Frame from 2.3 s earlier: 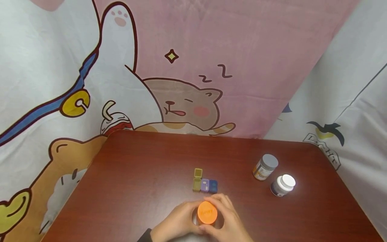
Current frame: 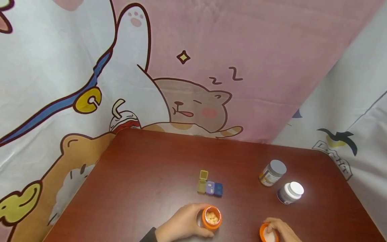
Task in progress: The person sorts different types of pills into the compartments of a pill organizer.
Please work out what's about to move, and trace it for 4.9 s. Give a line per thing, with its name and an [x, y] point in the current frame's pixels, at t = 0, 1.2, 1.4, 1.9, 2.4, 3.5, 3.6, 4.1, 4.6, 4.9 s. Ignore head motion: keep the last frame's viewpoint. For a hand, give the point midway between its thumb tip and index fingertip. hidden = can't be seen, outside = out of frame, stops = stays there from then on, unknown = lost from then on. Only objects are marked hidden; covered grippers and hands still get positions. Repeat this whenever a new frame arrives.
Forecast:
orange pill bottle: [211, 218] [212, 219] [213, 219] [213, 219] [212, 220] [217, 208] [219, 200] [223, 180] [223, 176] [223, 177]
orange bottle cap: [268, 233] [281, 230] [289, 230] stops
left hand: [214, 227] [216, 228] [216, 228] [215, 227] [206, 222] [200, 182] stops
right hand: outside [272, 225] [253, 223] [223, 224] [214, 225] [215, 212] [217, 206] [219, 183] [219, 177] [221, 178]

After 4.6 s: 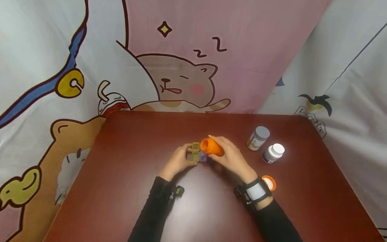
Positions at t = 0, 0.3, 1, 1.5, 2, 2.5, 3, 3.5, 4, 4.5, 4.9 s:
orange pill bottle: [212, 147] [212, 148] [210, 149] [207, 150] [205, 150] [204, 150] [204, 151] [203, 151] [204, 150] [212, 150] [219, 154]
right hand: [209, 148] [211, 150] [208, 151] [207, 151] [205, 150] [203, 150] [203, 150] [203, 150] [205, 151] [213, 151] [217, 155]

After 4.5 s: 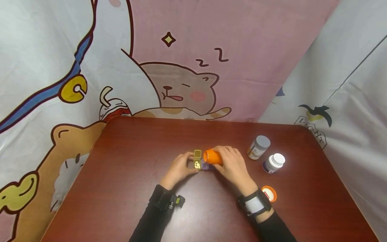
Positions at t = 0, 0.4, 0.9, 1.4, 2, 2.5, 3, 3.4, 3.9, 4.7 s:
orange pill bottle: [213, 157] [220, 162] [218, 173] [214, 192] stops
orange bottle cap: [269, 194] [269, 194] [269, 194] [269, 194] [269, 194] [269, 194] [269, 194] [266, 193] [270, 194] [234, 181]
left hand: [196, 165] [196, 165] [196, 165] [196, 165] [196, 165] [196, 165] [188, 163] [205, 189] [218, 201] [217, 202]
right hand: [213, 159] [217, 163] [214, 176] [211, 195] [210, 197] [210, 196] [235, 190] [260, 194] [266, 198] [232, 186]

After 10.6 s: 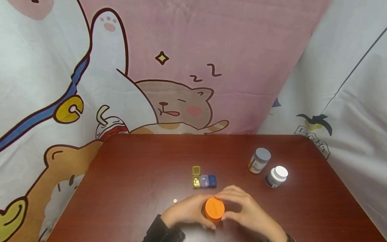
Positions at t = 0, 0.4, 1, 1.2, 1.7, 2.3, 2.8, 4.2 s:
orange pill bottle: [213, 214] [213, 214] [213, 213] [213, 214] [213, 214] [213, 214] [213, 212] [249, 196]
orange bottle cap: [215, 208] [214, 208] [214, 208] [215, 208] [214, 208] [214, 209] [214, 207] [253, 189]
left hand: [218, 219] [218, 219] [217, 218] [217, 219] [217, 220] [218, 219] [217, 217] [217, 204]
right hand: [218, 211] [210, 213] [207, 211] [211, 211] [221, 208] [211, 213] [209, 210] [249, 192]

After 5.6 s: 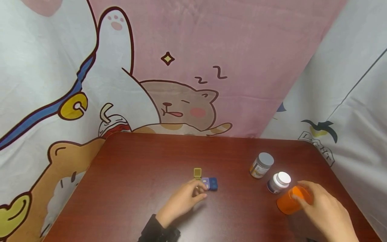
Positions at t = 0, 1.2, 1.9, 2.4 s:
left hand: [206, 195] [192, 185] [196, 181] [195, 182]
right hand: [297, 191] [197, 181] [194, 178] [198, 193]

